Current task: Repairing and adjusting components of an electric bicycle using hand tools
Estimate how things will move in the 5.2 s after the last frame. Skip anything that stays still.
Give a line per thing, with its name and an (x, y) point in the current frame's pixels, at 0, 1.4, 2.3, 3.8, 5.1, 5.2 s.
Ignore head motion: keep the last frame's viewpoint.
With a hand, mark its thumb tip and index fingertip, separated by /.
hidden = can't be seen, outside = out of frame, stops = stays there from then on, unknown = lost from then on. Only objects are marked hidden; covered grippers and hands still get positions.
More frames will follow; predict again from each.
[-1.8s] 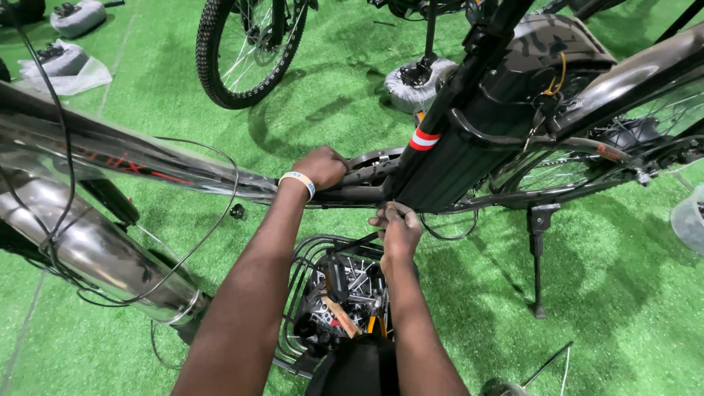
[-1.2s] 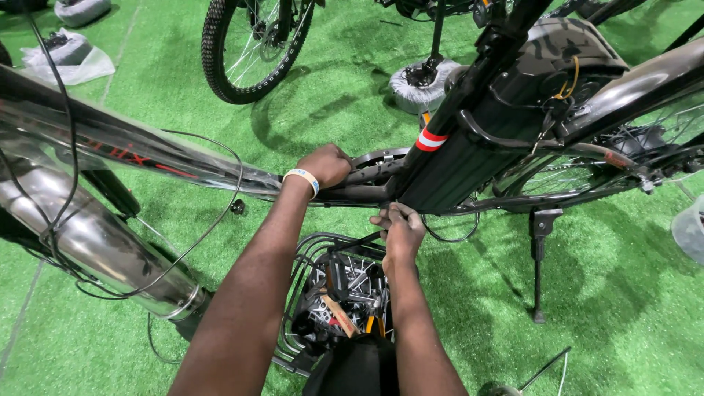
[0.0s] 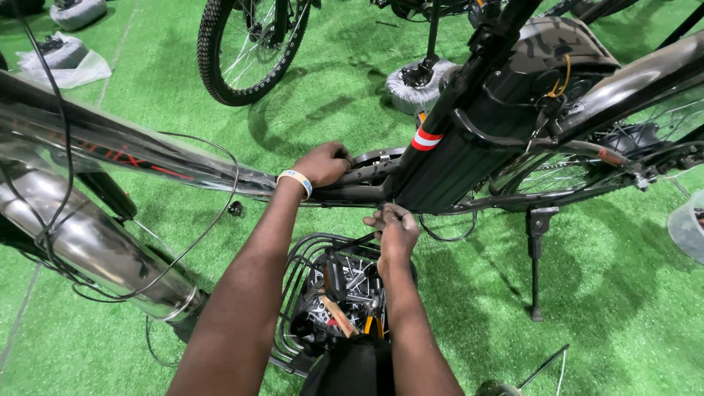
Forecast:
left hand: (347, 167)/(350, 163) (333, 158)/(336, 159) (338, 164)/(344, 165) (339, 167)/(347, 169) (343, 199)/(348, 176) (351, 205)/(351, 172)
right hand: (388, 210)/(389, 206) (389, 211)/(389, 206) (388, 212)/(388, 206) (387, 210)/(387, 205) (380, 219)/(380, 218) (378, 230)/(374, 229)

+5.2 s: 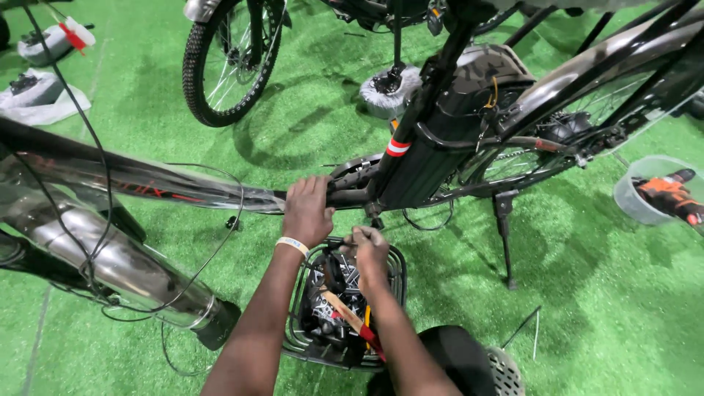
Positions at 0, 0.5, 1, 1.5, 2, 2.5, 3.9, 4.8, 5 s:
small metal wrench and hex keys: hidden hidden hidden hidden hidden hidden hidden (347, 324) (381, 306)
hammer with red and wooden handle: (352, 319) (352, 319) (352, 319) (352, 319) (344, 330) (343, 323) (331, 328) (374, 294) (374, 294)
left hand: (331, 210)/(328, 181) (337, 240)/(324, 197) (318, 261)/(314, 249) (333, 360)/(328, 351) (329, 358)/(324, 349) (327, 361)/(326, 354) (352, 313)/(357, 318) (330, 296)/(331, 307) (360, 293)/(362, 291)
right hand: (357, 230)/(354, 229) (371, 260)/(368, 253) (376, 258)/(373, 255) (351, 368)/(358, 337) (359, 352)/(357, 337) (352, 341)/(365, 341) (364, 364)/(353, 355) (379, 303)/(383, 300) (406, 295)/(412, 288)

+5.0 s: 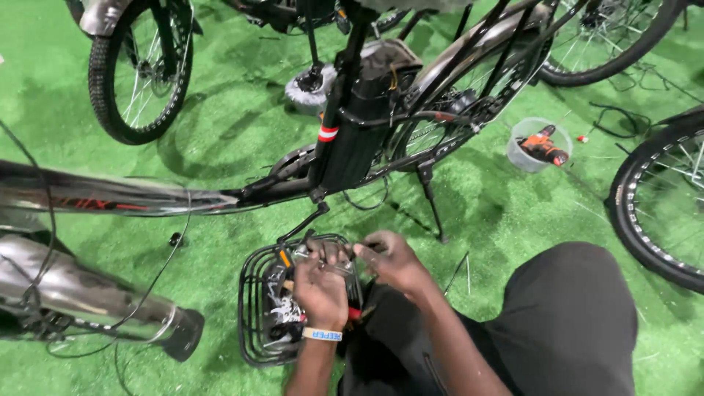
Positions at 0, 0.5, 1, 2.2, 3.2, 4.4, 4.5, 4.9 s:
small metal wrench and hex keys: (337, 265) (456, 177) (514, 125) (545, 127) (356, 209) hidden hidden hidden
left hand: (314, 256)/(316, 254) (437, 187)/(432, 181) (511, 114)/(502, 99) (422, 83)/(420, 65) (338, 164)/(329, 171) unknown
right hand: (358, 251)/(362, 245) (477, 152)/(469, 154) (516, 115)/(510, 126) (525, 124)/(531, 121) (358, 174)/(356, 183) unknown

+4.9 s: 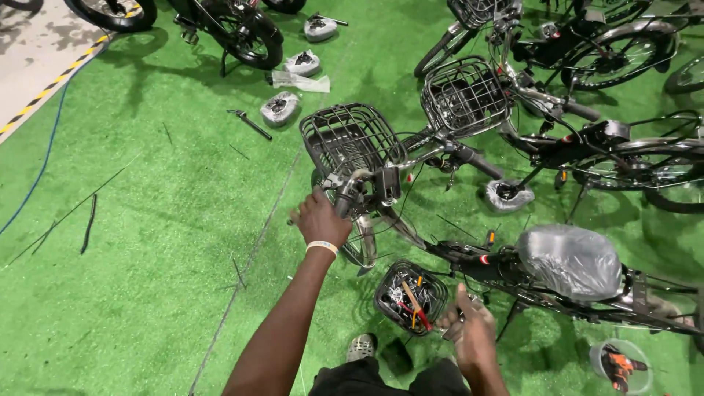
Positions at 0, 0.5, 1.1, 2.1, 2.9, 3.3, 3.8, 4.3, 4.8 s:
black electric bicycle: (471, 261) (484, 264) (503, 250) (493, 242) stops
small metal wrench and hex keys: (460, 319) (493, 189) (479, 158) (477, 166) (473, 164) stops
left hand: (341, 217)/(318, 195) (351, 215)/(318, 197) (366, 230)/(335, 199) (354, 167)/(350, 169) (353, 224)/(324, 217) (344, 225)/(326, 214) (344, 225)/(319, 205) stops
right hand: (463, 290)/(460, 305) (478, 185)/(480, 190) (473, 158)/(472, 143) (471, 169)/(469, 146) (468, 168)/(464, 144) stops

